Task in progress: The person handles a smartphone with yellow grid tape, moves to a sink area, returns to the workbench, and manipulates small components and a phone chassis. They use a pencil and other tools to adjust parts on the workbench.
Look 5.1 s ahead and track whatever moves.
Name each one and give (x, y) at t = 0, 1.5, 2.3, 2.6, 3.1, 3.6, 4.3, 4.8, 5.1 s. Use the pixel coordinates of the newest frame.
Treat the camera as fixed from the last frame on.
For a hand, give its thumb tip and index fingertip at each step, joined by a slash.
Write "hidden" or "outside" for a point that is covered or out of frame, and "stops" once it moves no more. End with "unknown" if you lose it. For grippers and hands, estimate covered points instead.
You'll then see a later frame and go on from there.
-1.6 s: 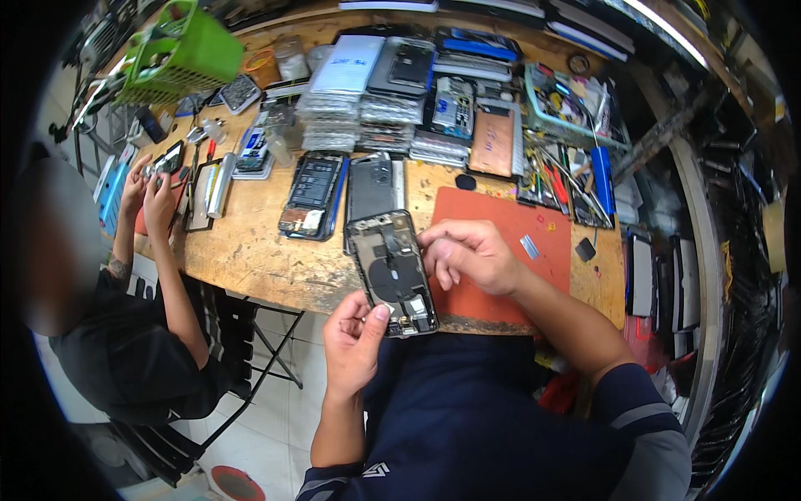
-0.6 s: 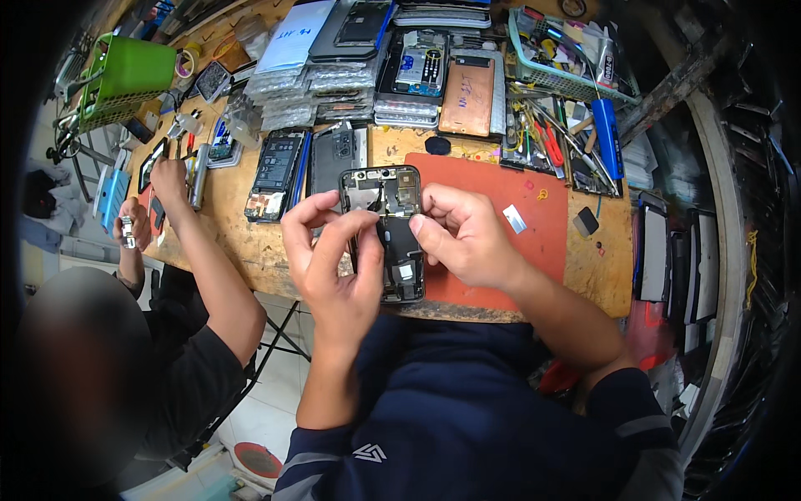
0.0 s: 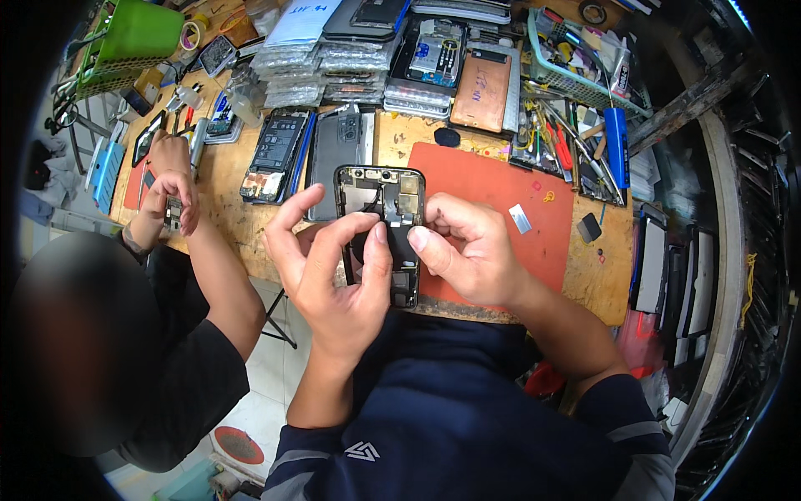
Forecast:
left hand: (375, 231)/(367, 218) (373, 214)/(367, 203) (371, 222)/(368, 208) (370, 216)/(366, 199) (369, 215)/(369, 203) (371, 218)/(369, 208) (371, 219)/(361, 206) (371, 220)/(361, 208) (373, 228)/(364, 216)
right hand: (412, 238)/(428, 244) (399, 232)/(403, 237) (395, 244)/(404, 244) (400, 232)/(406, 238) (401, 228)/(405, 235) (404, 227)/(405, 239) stops

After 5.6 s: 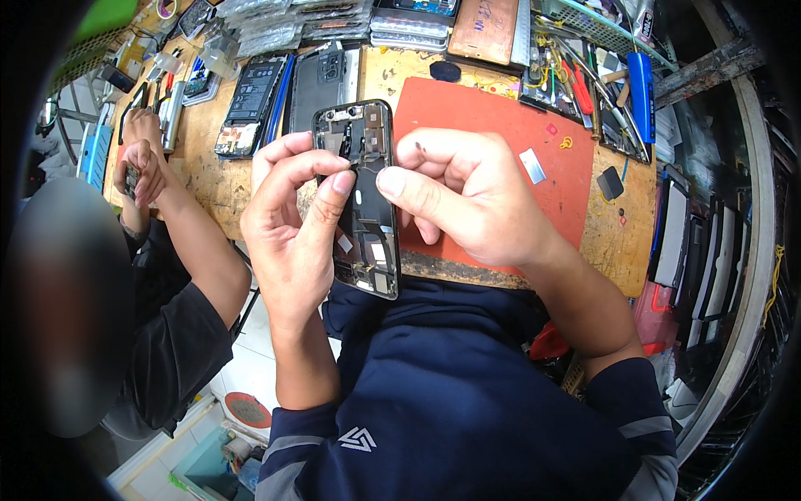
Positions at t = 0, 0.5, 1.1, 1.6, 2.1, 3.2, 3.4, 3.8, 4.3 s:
open black phone chassis: (362, 199) (359, 206) (352, 220) (375, 226) (382, 227) (372, 237) (371, 237) (330, 207) (265, 211)
left hand: (349, 179)/(338, 165) (339, 206)/(350, 185) (338, 238)/(354, 213) (339, 243)/(321, 191) (347, 197)/(337, 145) (345, 200)/(336, 144) (345, 202)/(338, 145) (295, 190)/(279, 146) (231, 212)/(219, 184)
right hand: (386, 182)/(392, 193) (390, 199)/(400, 207) (401, 201)/(405, 220) (406, 192)/(411, 216) (400, 178)/(397, 157) (408, 226)/(377, 199) (407, 227)/(377, 197) (399, 202)/(389, 161) (389, 236)/(376, 217)

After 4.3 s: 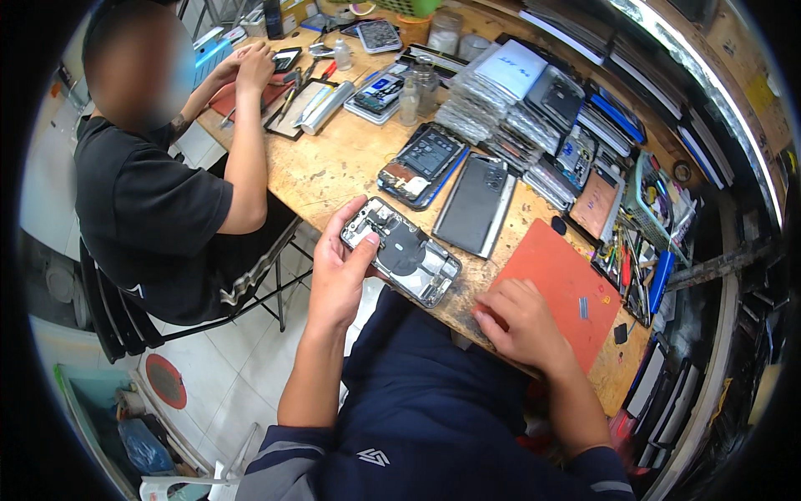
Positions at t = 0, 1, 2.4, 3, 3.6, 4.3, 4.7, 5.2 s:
open black phone chassis: (400, 250) (363, 217) (328, 189) (311, 164) (314, 168) (307, 167) (297, 162) (253, 120)
left hand: (376, 232)/(363, 200) (337, 203)/(335, 195) (302, 173)/(307, 169) (302, 148)/(300, 141) (303, 151)/(302, 140) (297, 152)/(297, 143) (286, 151)/(291, 144) (233, 168)/(258, 149)
right hand: (482, 317)/(482, 300) (465, 346)/(465, 340) (458, 347)/(461, 339) (459, 345)/(462, 338) (465, 346)/(463, 338) (465, 347)/(462, 340) (458, 347)/(461, 338) (455, 347)/(459, 339)

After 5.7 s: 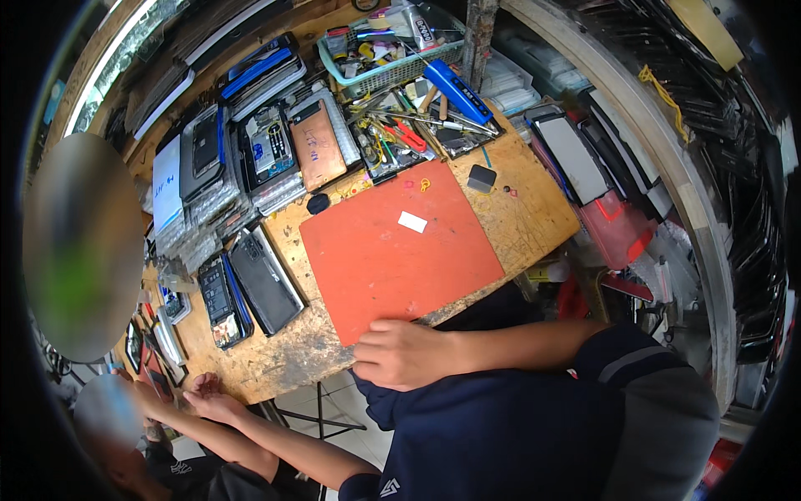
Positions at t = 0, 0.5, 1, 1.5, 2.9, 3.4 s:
left hand: (182, 393)/(197, 376) (191, 377)/(189, 368) (194, 375)/(192, 367) (203, 369)/(200, 361) (213, 358)/(212, 351) (212, 359)/(211, 351)
right hand: (373, 369)/(375, 363) (425, 179)/(426, 172) (418, 184)/(418, 180) (427, 157)/(432, 156) (407, 176)/(406, 173) (405, 179)/(417, 180)

